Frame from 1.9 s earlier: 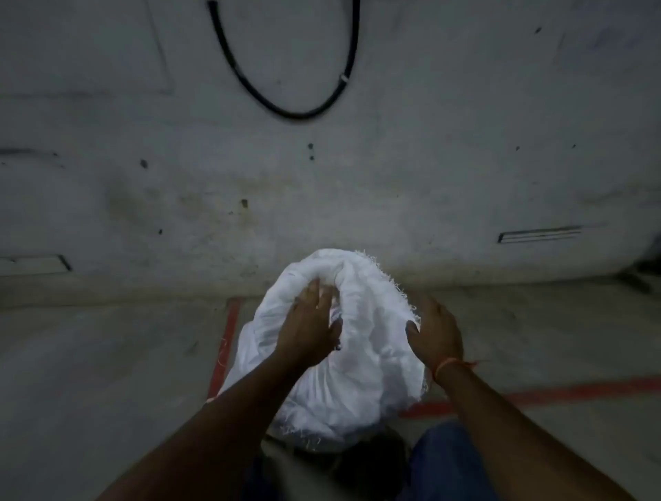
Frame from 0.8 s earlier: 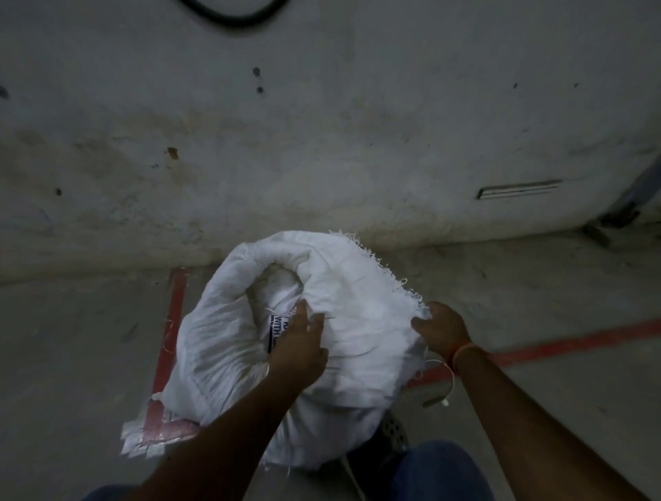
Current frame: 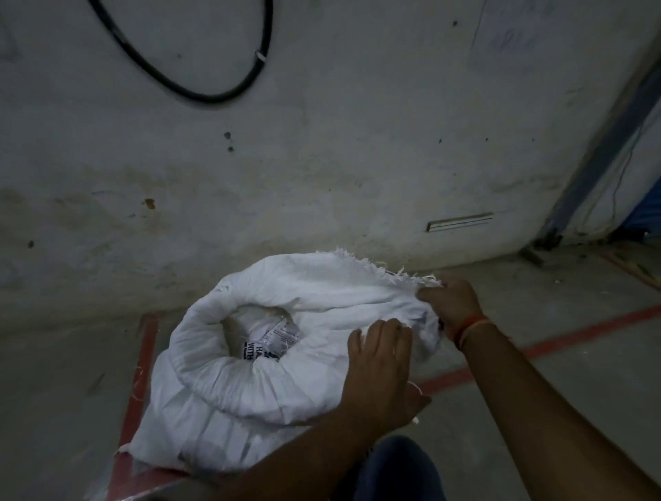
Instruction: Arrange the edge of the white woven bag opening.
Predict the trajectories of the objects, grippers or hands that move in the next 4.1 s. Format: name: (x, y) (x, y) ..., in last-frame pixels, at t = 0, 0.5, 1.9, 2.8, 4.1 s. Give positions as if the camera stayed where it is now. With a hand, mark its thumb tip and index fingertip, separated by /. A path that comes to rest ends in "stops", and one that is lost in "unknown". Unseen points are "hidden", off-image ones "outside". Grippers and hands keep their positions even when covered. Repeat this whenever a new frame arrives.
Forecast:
white woven bag: (279, 367) (261, 366) (292, 362) (283, 337) (243, 349)
left hand: (434, 397)/(408, 336) (382, 312)/(375, 294) (355, 269)/(349, 269) (307, 209)/(302, 222) (300, 292)/(296, 285)
right hand: (416, 297)/(422, 301) (378, 299)/(379, 295) (390, 243)/(383, 250) (359, 220)/(350, 215) (352, 236)/(350, 238)

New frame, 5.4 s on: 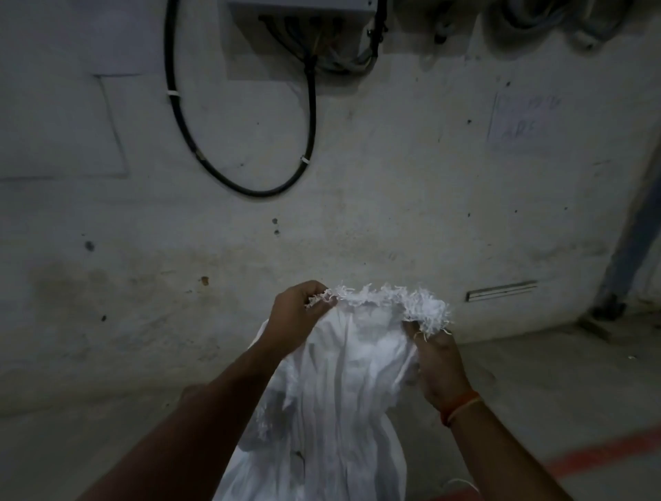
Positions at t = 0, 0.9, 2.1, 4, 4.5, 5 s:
white woven bag: (330, 408) (317, 417) (308, 404) (299, 410) (291, 409) (294, 405)
left hand: (333, 299)/(328, 305) (325, 365)/(310, 332) (317, 332)/(315, 327) (296, 348)/(294, 347) (259, 336)/(273, 337) (288, 353)/(290, 350)
right hand: (405, 318)/(401, 328) (357, 336)/(360, 325) (374, 340)/(370, 333) (334, 344)/(337, 354) (339, 346)/(335, 350) (336, 354)/(345, 356)

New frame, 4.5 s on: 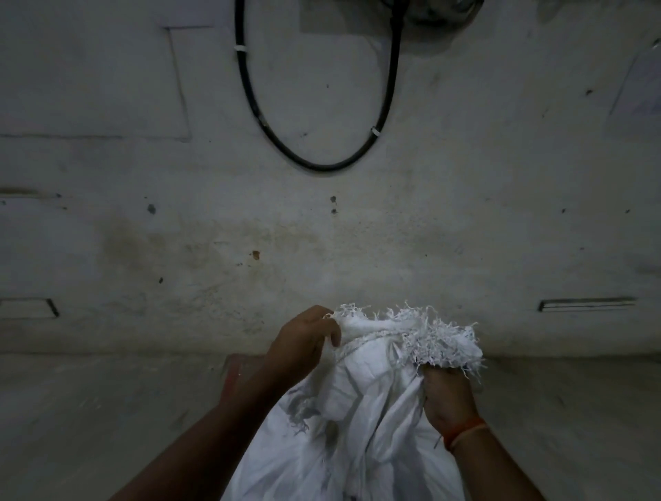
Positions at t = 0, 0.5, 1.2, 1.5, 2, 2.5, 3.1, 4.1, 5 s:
white woven bag: (351, 424) (358, 422) (356, 407) (359, 407) (345, 414) (347, 405) (348, 409) (351, 414) (338, 386)
left hand: (319, 332)/(335, 336) (351, 356)/(353, 353) (367, 328)/(374, 320) (368, 321)/(369, 303) (301, 354)/(304, 344) (291, 326)/(289, 313) (256, 306)/(269, 314) (344, 330)/(347, 318) (344, 312)/(334, 303)
right hand: (413, 359)/(404, 359) (423, 379)/(420, 372) (354, 346)/(356, 328) (378, 339)/(379, 325) (387, 360)/(387, 349) (400, 374)/(399, 357) (420, 358)/(405, 362) (407, 367)/(407, 376) (373, 332)/(375, 319)

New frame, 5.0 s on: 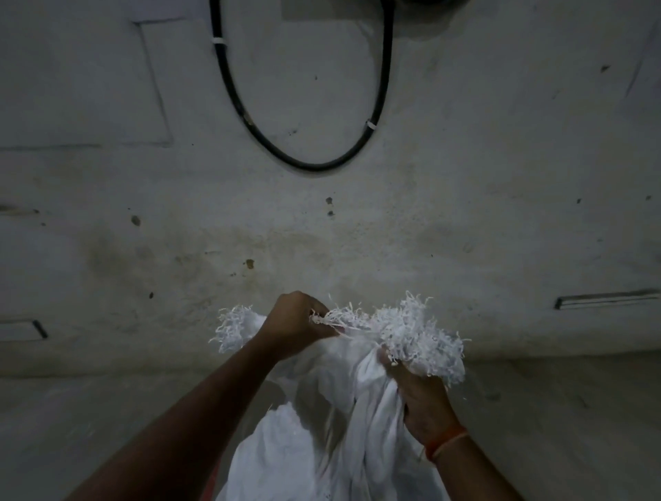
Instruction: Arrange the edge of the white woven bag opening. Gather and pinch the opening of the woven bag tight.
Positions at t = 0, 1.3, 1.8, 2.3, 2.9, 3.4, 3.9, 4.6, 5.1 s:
white woven bag: (341, 424) (347, 414) (357, 411) (356, 425) (352, 429) (353, 424) (353, 424) (369, 423) (374, 440)
left hand: (344, 332)/(332, 321) (342, 328)/(350, 328) (357, 416)/(338, 363) (386, 411)/(357, 379) (369, 403)/(364, 377) (363, 381)/(359, 361) (356, 364)/(361, 363) (388, 349)/(380, 334) (391, 388)/(373, 366)
right hand: (380, 358)/(381, 338) (349, 342)/(355, 328) (359, 327)/(358, 315) (373, 308)/(385, 307) (343, 334)/(340, 329) (335, 302)/(339, 297) (366, 389)/(370, 382) (353, 427)/(406, 357) (358, 399)/(368, 387)

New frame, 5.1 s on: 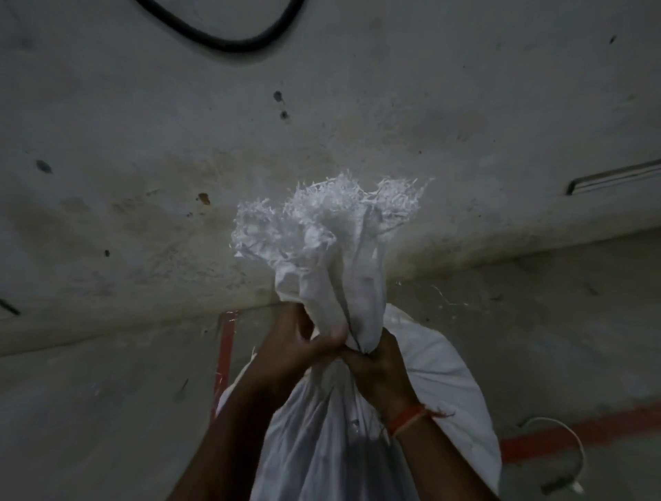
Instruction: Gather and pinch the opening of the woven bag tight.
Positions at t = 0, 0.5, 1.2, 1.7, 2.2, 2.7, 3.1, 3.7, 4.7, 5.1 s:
white woven bag: (346, 387) (341, 387) (342, 398) (341, 405) (343, 399) (345, 398) (341, 402) (341, 398) (327, 386) (327, 386)
left hand: (358, 325)/(339, 297) (359, 369)/(338, 350) (333, 364)/(338, 365) (341, 364)/(331, 351) (335, 365)/(326, 376) (334, 367)/(328, 377) (331, 358)/(331, 358) (336, 351)/(325, 354) (486, 411)/(497, 403) (555, 449)/(564, 438)
right hand: (326, 338)/(336, 323) (308, 344)/(308, 343) (316, 363)/(326, 333) (305, 359)/(308, 337) (346, 375)/(339, 357) (350, 399)/(344, 370) (343, 394)/(337, 362) (351, 402)/(347, 357) (518, 407)/(527, 359) (594, 470)/(581, 440)

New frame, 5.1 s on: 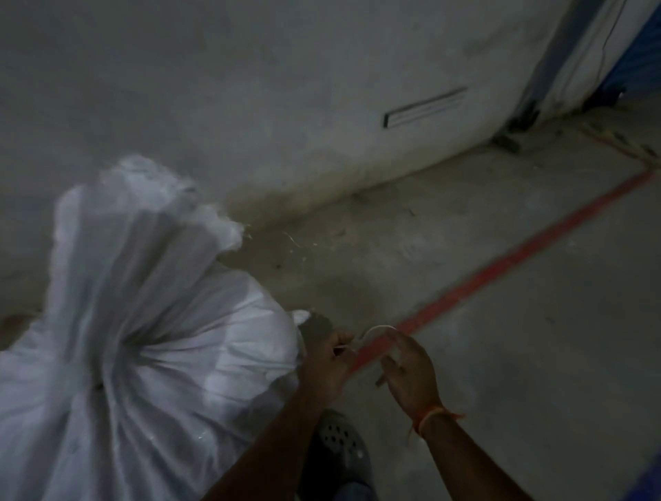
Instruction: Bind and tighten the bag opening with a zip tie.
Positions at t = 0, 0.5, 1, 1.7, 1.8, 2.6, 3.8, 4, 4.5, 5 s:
white woven bag: (134, 362) (134, 362) (134, 362) (134, 362) (134, 362) (134, 388) (155, 365) (154, 369) (156, 383) (156, 393)
white zip tie with tag: (384, 327) (402, 336) (396, 307) (213, 274) (194, 281) (260, 271) (176, 392) (171, 392) (168, 397) (50, 419)
left hand: (355, 353)/(359, 341) (372, 375)/(367, 365) (375, 339)/(378, 340) (202, 326)/(225, 342) (177, 328)/(201, 350) (170, 328)/(36, 299) (73, 330)/(72, 314) (44, 330)/(43, 312) (40, 410)/(28, 386) (23, 475)/(25, 483)
right hand: (384, 359)/(378, 337) (387, 384)/(391, 363) (380, 368)/(383, 350) (206, 302)/(196, 325) (177, 313)/(165, 338) (224, 305)/(205, 319) (100, 324)/(114, 338) (104, 334)/(104, 366) (112, 352)/(107, 347) (101, 380)/(109, 392)

